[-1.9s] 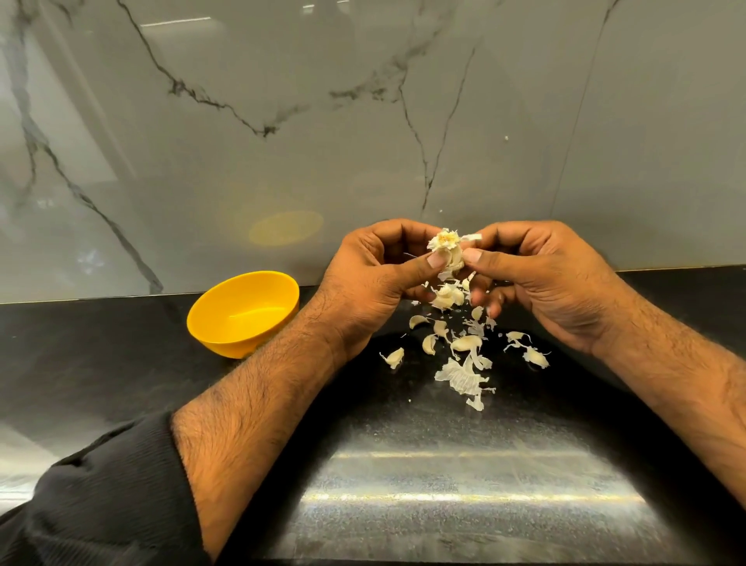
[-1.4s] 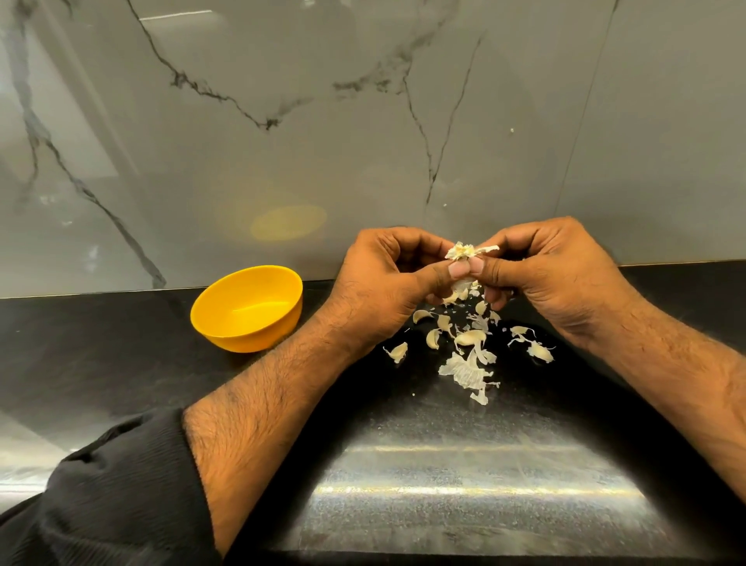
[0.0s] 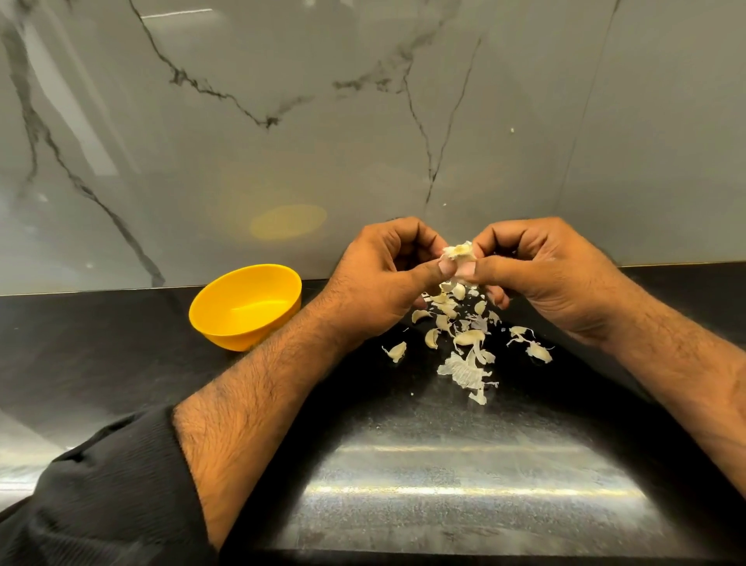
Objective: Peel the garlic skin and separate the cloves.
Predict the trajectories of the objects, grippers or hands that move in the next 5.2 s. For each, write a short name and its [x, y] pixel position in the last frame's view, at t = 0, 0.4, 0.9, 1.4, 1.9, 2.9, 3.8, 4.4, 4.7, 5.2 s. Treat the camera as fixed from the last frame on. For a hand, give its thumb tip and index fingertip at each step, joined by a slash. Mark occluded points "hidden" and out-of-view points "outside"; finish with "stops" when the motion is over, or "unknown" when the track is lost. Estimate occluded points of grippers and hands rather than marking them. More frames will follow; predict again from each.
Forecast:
garlic bulb with papery stem: [460, 257] [458, 254] [457, 252] [463, 252] [460, 256] [454, 252] [534, 226] [509, 245] [550, 277] [608, 275]
left hand: [447, 265]/[439, 262] [442, 264]/[434, 257] [455, 274]/[444, 271] [450, 262]/[442, 245] [442, 254]/[446, 257] [440, 247]/[438, 244] [447, 252]/[442, 257] [437, 231]/[431, 238] [451, 250]/[442, 254] [464, 249]/[452, 252]
right hand: [465, 265]/[469, 274] [475, 261]/[463, 255] [473, 265]/[466, 250] [469, 255]/[460, 264] [465, 267]/[453, 266] [473, 267]/[465, 244] [530, 225]/[520, 214] [506, 256]/[503, 237] [552, 264]/[552, 255] [514, 280]/[511, 274]

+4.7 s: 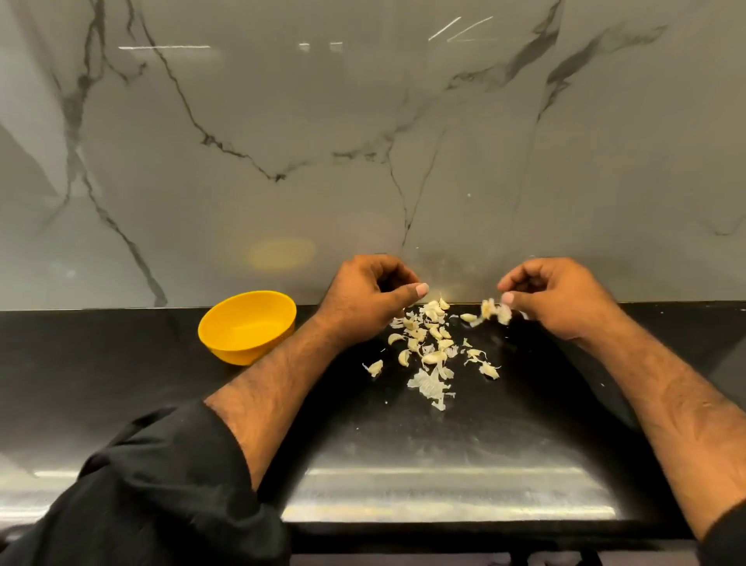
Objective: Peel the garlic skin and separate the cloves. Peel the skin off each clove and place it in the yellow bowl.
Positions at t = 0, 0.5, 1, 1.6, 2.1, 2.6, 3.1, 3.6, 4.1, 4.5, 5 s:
garlic bulb with papery stem: [495, 310] [537, 310] [582, 310] stops
small garlic clove: [469, 317] [468, 317] [472, 287] [467, 284] hidden hidden hidden [459, 290] [449, 288] [448, 291] [445, 285]
left hand: [421, 285]/[414, 289] [431, 285]/[422, 287] [434, 284]/[427, 281] [442, 292]/[434, 283] [445, 294]/[434, 289] [424, 278]/[418, 276] [428, 283]/[420, 282] [427, 288]/[422, 282] [436, 287]/[436, 288] [434, 292]/[434, 295] [444, 291]/[437, 285]
right hand: [503, 299]/[502, 292] [472, 311]/[470, 306] [480, 289]/[471, 280] [475, 290]/[462, 283] [465, 321]/[467, 319] [476, 311]/[478, 313] [465, 325]/[465, 327] [463, 291]/[459, 290] [459, 292]/[450, 286] stops

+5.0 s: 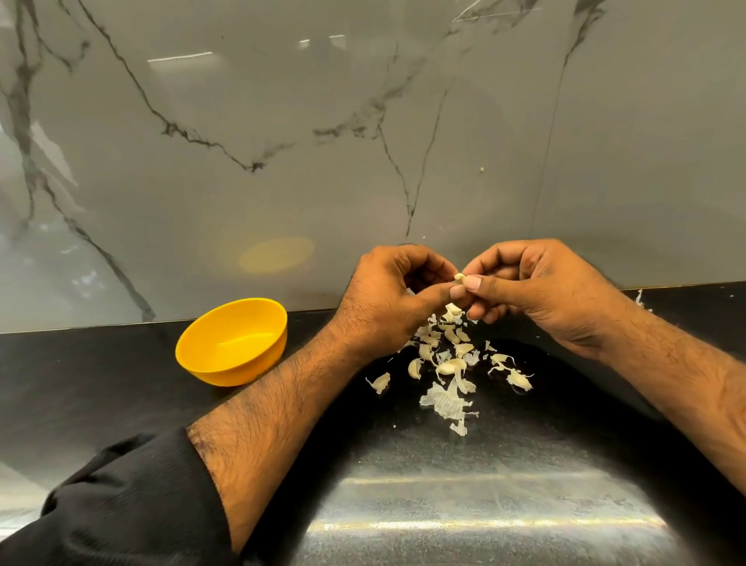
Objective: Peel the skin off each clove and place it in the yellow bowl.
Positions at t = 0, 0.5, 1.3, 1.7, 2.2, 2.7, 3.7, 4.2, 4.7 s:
left hand: [458, 287]/[450, 279] [458, 291]/[453, 278] [457, 295]/[455, 280] [448, 288]/[440, 278] [454, 292]/[452, 287] [455, 291]/[449, 286] [450, 288]/[448, 270] [447, 287]/[447, 269] [439, 281]/[448, 267]
right hand: [472, 285]/[466, 281] [470, 279]/[463, 286] [468, 278]/[469, 294] [472, 275]/[466, 280] [467, 282]/[461, 293] [465, 284]/[456, 291] [472, 275]/[461, 279] [473, 278]/[462, 287] [472, 270]/[467, 281]

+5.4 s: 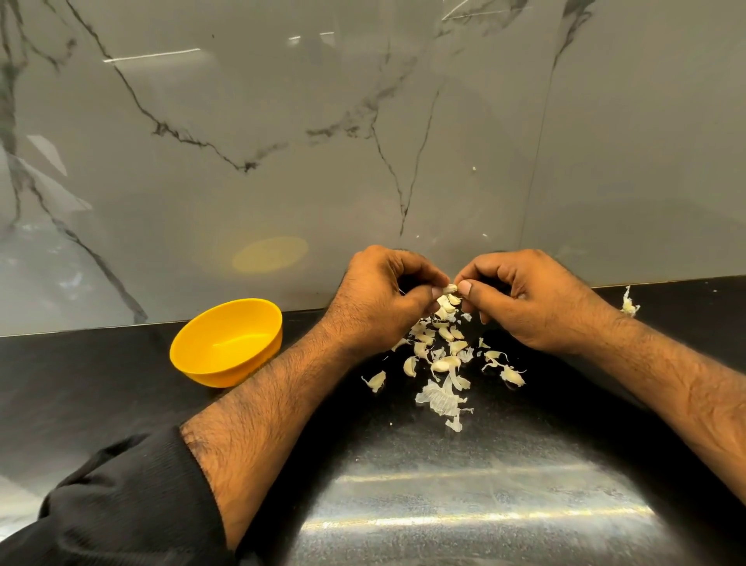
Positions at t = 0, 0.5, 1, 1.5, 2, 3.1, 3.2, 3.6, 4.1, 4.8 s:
small garlic clove: [450, 288] [448, 292] [448, 291] [453, 292] [448, 286] [450, 284] [446, 280] [448, 285] [454, 290] [456, 268]
left hand: [433, 285]/[440, 281] [431, 289]/[438, 284] [429, 289]/[436, 283] [437, 288]/[443, 282] [443, 296]/[443, 282] [441, 293]/[442, 281] [439, 290]/[438, 278] [443, 292]/[438, 280] [451, 295]/[449, 286] [444, 277]/[440, 274]
right hand: [459, 282]/[455, 295] [458, 287]/[453, 300] [457, 287]/[451, 300] [461, 284]/[457, 298] [461, 273]/[457, 290] [470, 274]/[473, 288] [466, 280]/[467, 287] [457, 282]/[453, 293] [457, 286]/[457, 300] [466, 274]/[459, 267]

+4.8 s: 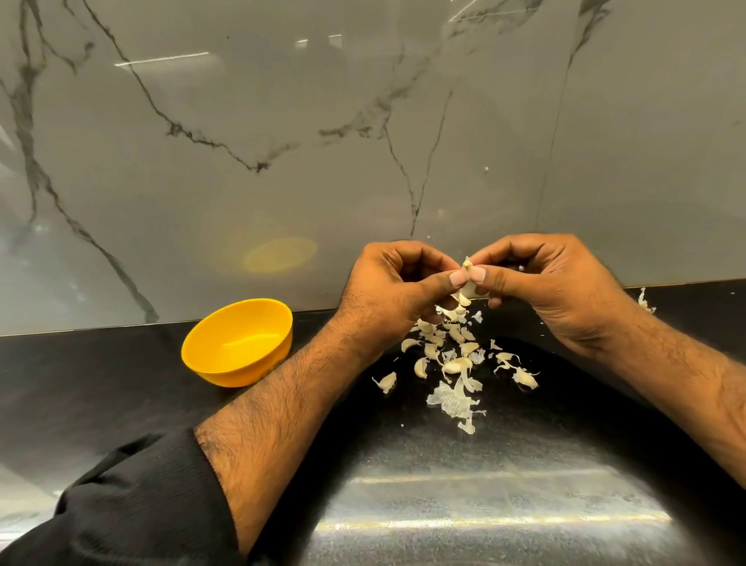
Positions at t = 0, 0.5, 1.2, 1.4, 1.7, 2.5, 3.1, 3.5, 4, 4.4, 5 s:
small garlic clove: [467, 268] [463, 284] [482, 285] [487, 285] [477, 273] [462, 279] [463, 275] [463, 285] [460, 257] [465, 267] [463, 277]
left hand: [456, 277]/[451, 275] [467, 285]/[440, 272] [451, 279]/[427, 265] [444, 279]/[427, 272] [452, 279]/[451, 280] [460, 282]/[453, 282] [456, 288]/[452, 274] [459, 294]/[455, 284] [446, 275]/[449, 264] [448, 280]/[450, 272] [448, 276]/[451, 282]
right hand: [478, 275]/[471, 268] [479, 288]/[464, 278] [503, 323]/[499, 329] [493, 291]/[487, 279] [492, 279]/[478, 268] [472, 278]/[469, 280] [470, 276]/[466, 280] [469, 281]/[465, 287] [477, 287]/[481, 289] [477, 265]/[469, 268] [474, 275]/[463, 271]

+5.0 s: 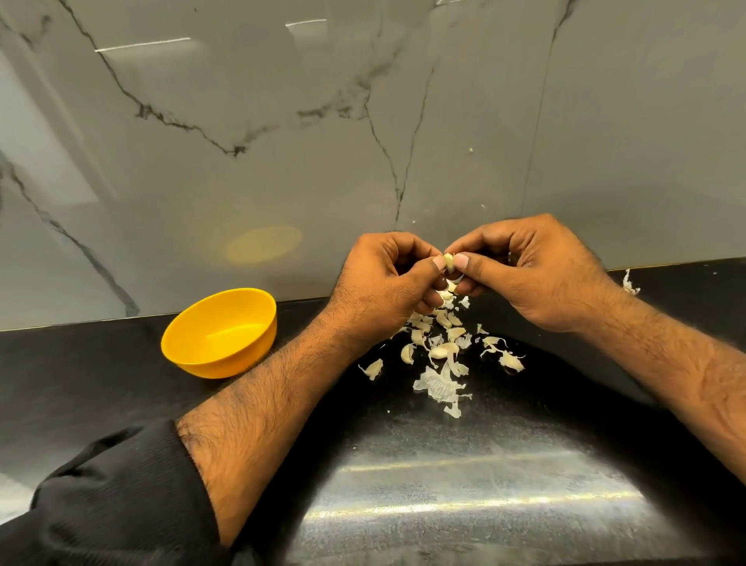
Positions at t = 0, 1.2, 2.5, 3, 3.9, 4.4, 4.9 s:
small garlic clove: [449, 261] [448, 252] [451, 268] [452, 260] [466, 238] [453, 256] [454, 259]
left hand: [434, 260]/[437, 267] [426, 259]/[432, 266] [448, 263]/[435, 273] [437, 259]/[433, 270] [439, 287]/[431, 278] [444, 266]/[445, 254] [441, 269]/[436, 259]
right hand: [460, 259]/[449, 256] [463, 256]/[448, 257] [462, 269]/[449, 272] [462, 274]/[451, 259] [481, 247]/[461, 253] [470, 256]/[460, 273] [466, 267]/[457, 261]

